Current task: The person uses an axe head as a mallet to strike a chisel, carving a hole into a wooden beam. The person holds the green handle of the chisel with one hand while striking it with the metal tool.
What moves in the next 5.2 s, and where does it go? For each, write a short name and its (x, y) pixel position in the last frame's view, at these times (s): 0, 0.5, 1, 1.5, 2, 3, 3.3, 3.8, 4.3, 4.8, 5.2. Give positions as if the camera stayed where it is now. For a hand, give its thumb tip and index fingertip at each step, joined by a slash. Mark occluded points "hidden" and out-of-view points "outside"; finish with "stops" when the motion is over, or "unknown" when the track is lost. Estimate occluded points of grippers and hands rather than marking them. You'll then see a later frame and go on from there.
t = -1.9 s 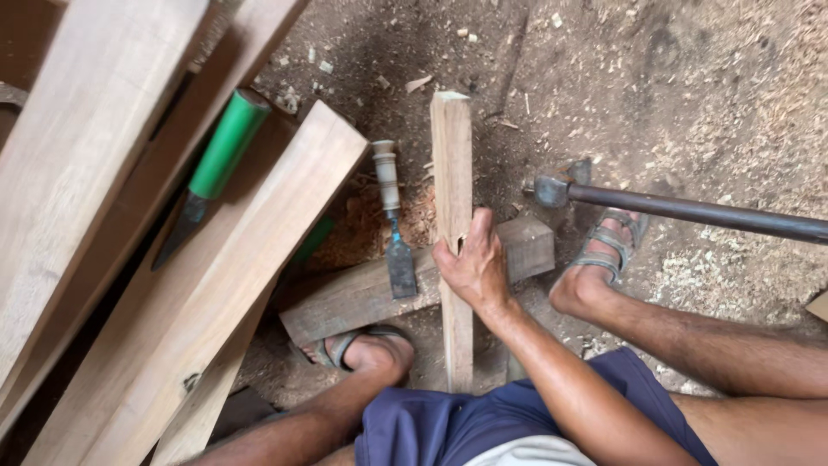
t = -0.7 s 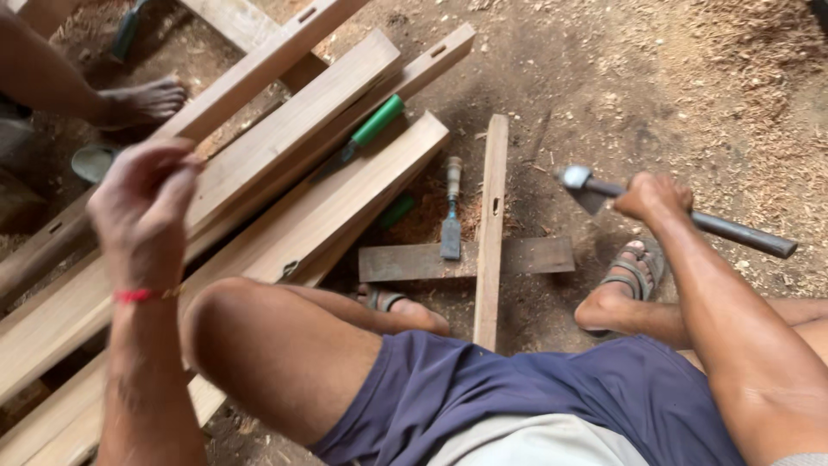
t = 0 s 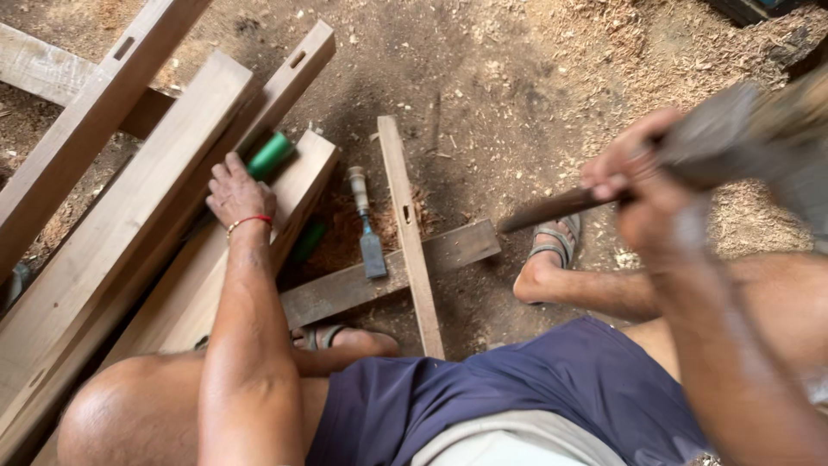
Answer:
long-handled axe (adze): (705, 149) (537, 207) (515, 205) (518, 197) (511, 189) (509, 186) (510, 186) (513, 198) (499, 168) (588, 165) (478, 162)
green-handled chisel: (259, 166) (237, 113) (329, 158) (368, 156) (375, 182) (384, 178) (387, 178) (384, 183) (410, 199) (403, 201) (395, 203)
left hand: (253, 186)/(232, 159) (258, 111)/(235, 96) (366, 157)/(345, 145) (397, 172)/(385, 148) (403, 186)/(395, 174) (404, 201)/(401, 179) (406, 200)/(403, 178) (401, 208)/(403, 188) (420, 222)/(426, 200) (421, 224)/(419, 203) (408, 230)/(410, 202)
right hand: (629, 133)/(628, 153) (470, 211)/(474, 213) (452, 210)/(458, 214) (463, 210)/(466, 207) (466, 201)/(469, 202) (463, 199)/(466, 199) (464, 199)/(468, 198) (458, 216)/(461, 212) (456, 212)/(463, 194) (531, 205)/(537, 203) (482, 194)/(482, 188)

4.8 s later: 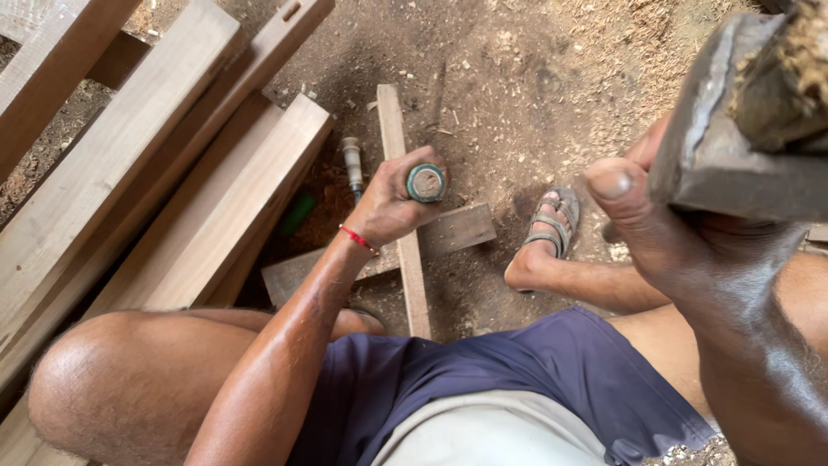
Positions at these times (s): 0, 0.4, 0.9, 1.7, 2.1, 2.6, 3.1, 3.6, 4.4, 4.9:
long-handled axe (adze): (744, 142) (556, 133) (504, 135) (550, 225) (540, 228) (540, 230) (543, 227) (543, 227) (552, 186) (515, 170)
green-handled chisel: (424, 184) (415, 186) (417, 194) (419, 171) (407, 150) (410, 155) (414, 158) (416, 158) (419, 174) (414, 186)
left hand: (440, 209)/(442, 187) (426, 215)/(432, 185) (430, 216)/(430, 190) (433, 201)/(439, 179) (430, 176)/(429, 151) (430, 180)/(430, 155) (431, 183)/(429, 162) (435, 185)/(431, 163) (431, 200)/(434, 178) (444, 204)/(448, 178)
right hand: (569, 199)/(576, 198) (515, 183)/(513, 177) (496, 188)/(499, 180) (465, 222)/(479, 221) (467, 233)/(480, 230) (465, 232)/(477, 230) (468, 228)/(479, 228) (466, 227)/(476, 228) (491, 216)/(491, 197) (486, 206)/(487, 180)

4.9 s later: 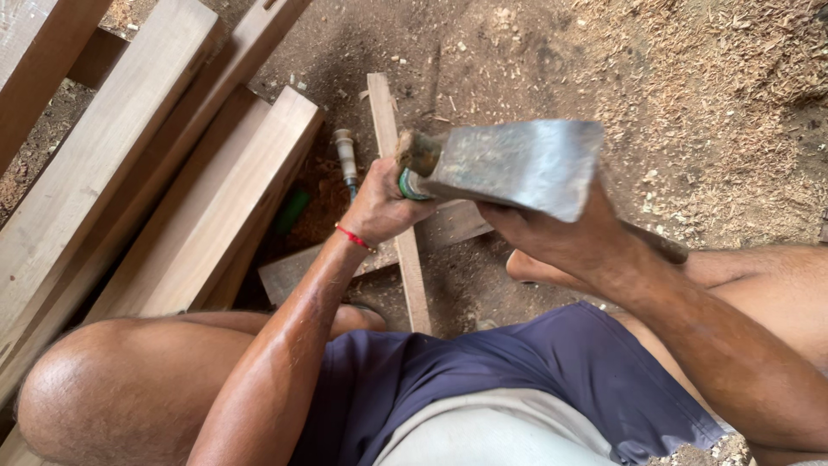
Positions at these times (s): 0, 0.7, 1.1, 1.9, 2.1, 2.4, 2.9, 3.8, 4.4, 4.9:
long-handled axe (adze): (515, 168) (630, 161) (527, 162) (544, 223) (544, 225) (548, 216) (553, 210) (552, 208) (548, 206) (552, 200)
green-handled chisel: (410, 185) (418, 187) (399, 193) (409, 156) (409, 138) (415, 153) (410, 152) (433, 166) (440, 172) (423, 177)
left hand: (442, 203)/(446, 175) (434, 211)/(429, 188) (432, 214)/(432, 200) (447, 162)/(424, 151) (455, 144)/(428, 134) (458, 168)/(441, 152) (454, 166)/(433, 160) (460, 195)/(459, 167) (463, 195)/(454, 173) (452, 198)/(440, 180)
right hand: (485, 208)/(486, 180) (490, 198)/(494, 190) (492, 191)/(501, 188) (466, 227)/(483, 227) (473, 230)/(481, 232) (473, 223)/(483, 228) (480, 220)/(487, 223) (480, 218)/(488, 221) (474, 220)/(482, 220) (473, 213)/(483, 213)

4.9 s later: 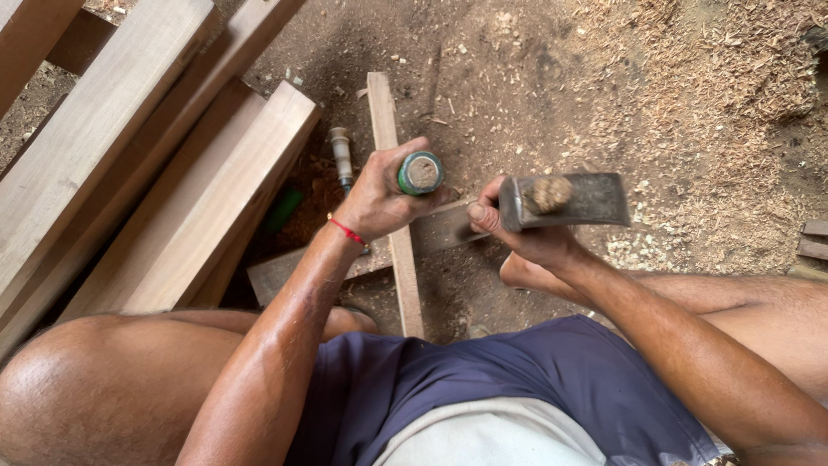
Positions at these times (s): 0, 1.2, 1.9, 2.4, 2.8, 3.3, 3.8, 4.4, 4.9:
long-handled axe (adze): (549, 203) (529, 199) (516, 180) (505, 183) (639, 176) (621, 160) (563, 218) (531, 228) (529, 229)
green-handled chisel: (419, 175) (416, 198) (413, 196) (413, 198) (424, 190) (418, 194) (409, 160) (379, 117) (382, 130)
left hand: (448, 197)/(437, 179) (452, 212)/(444, 185) (450, 218)/(456, 170) (449, 216)/(454, 170) (432, 216)/(440, 185) (427, 218)/(432, 191) (440, 175)/(421, 164) (434, 122)/(408, 115) (433, 137)/(408, 130)
right hand: (469, 214)/(479, 214) (489, 226)/(493, 199) (483, 200)/(481, 178) (485, 197)/(484, 184) (489, 197)/(490, 188) (505, 180)/(495, 170) (467, 219)/(487, 207) (454, 235)/(464, 228) (455, 241)/(486, 238)

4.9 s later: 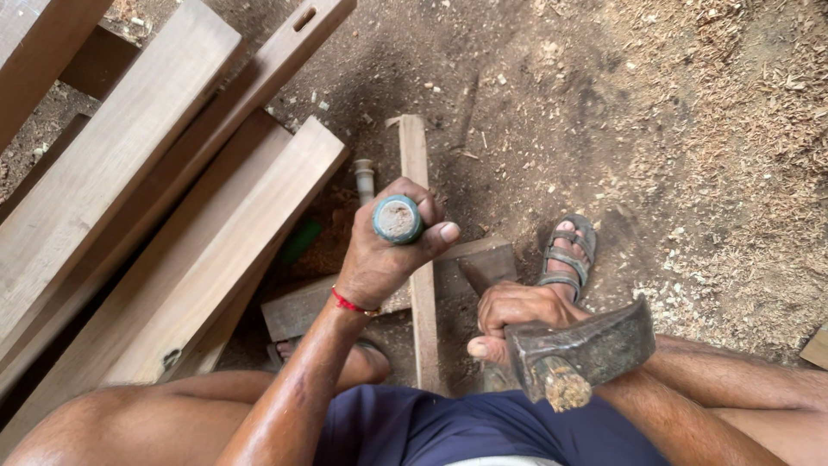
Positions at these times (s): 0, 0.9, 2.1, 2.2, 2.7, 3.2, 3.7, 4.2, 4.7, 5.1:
long-handled axe (adze): (561, 347) (587, 310) (539, 295) (543, 294) (601, 338) (517, 300) (533, 341) (561, 348) (537, 361) (538, 352)
green-handled chisel: (397, 221) (427, 244) hidden hidden hidden hidden hidden (422, 187) (403, 192) (416, 202)
left hand: (455, 232)/(427, 222) (458, 259)/(447, 239) (465, 290)/(452, 267) (465, 297)/(466, 256) (458, 281)/(462, 259) (453, 281)/(457, 252) (439, 275)/(443, 237) (485, 203)/(449, 191) (458, 195)/(431, 193) (466, 211)/(440, 206)
right hand: (474, 352)/(510, 346) (469, 322)/(494, 320) (497, 294)/(514, 295) (502, 299)/(517, 302) (516, 305)/(524, 307) (492, 277)/(495, 290) (489, 330)/(494, 329) (478, 340)/(493, 324) (454, 357)/(483, 341) (454, 351)/(489, 341)

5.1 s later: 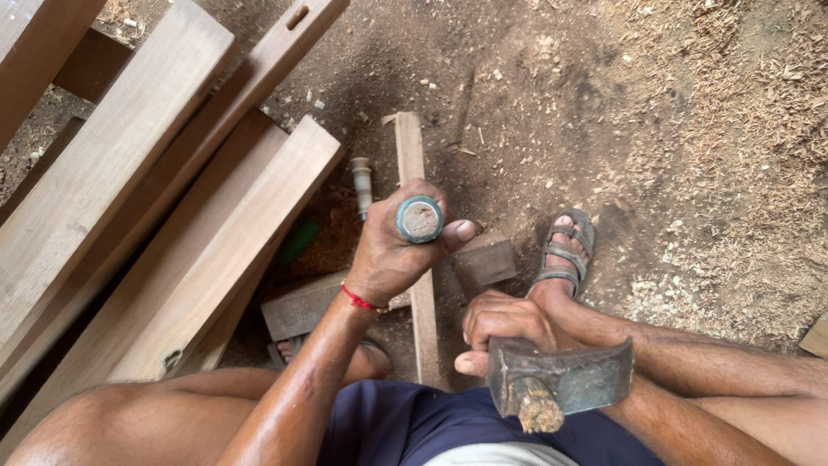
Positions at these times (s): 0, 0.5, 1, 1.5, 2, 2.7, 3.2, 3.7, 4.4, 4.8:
long-handled axe (adze): (543, 373) (543, 370) (668, 282) (584, 260) (530, 311) (587, 358) (586, 331) (587, 327) (588, 324) (702, 289)
green-handled chisel: (419, 221) (415, 220) (448, 246) (433, 253) (433, 249) (432, 241) (476, 272) (476, 276) (478, 278) (489, 277)
left hand: (470, 230)/(443, 225) (463, 232)/(437, 229) (474, 266)/(469, 242) (467, 272)/(468, 249) (465, 284)/(457, 264) (481, 265)/(454, 247) (505, 305)/(490, 269) (503, 306)/(493, 269) (500, 308)/(487, 273) (493, 301)/(496, 266)
right hand: (459, 371)/(493, 360) (457, 368)/(487, 355) (520, 272)/(535, 255) (513, 281)/(499, 265) (488, 295)/(504, 291) (499, 351)/(524, 330) (506, 327)/(524, 312) (504, 326)/(521, 313) (505, 323)/(519, 309) (568, 285)/(584, 274)

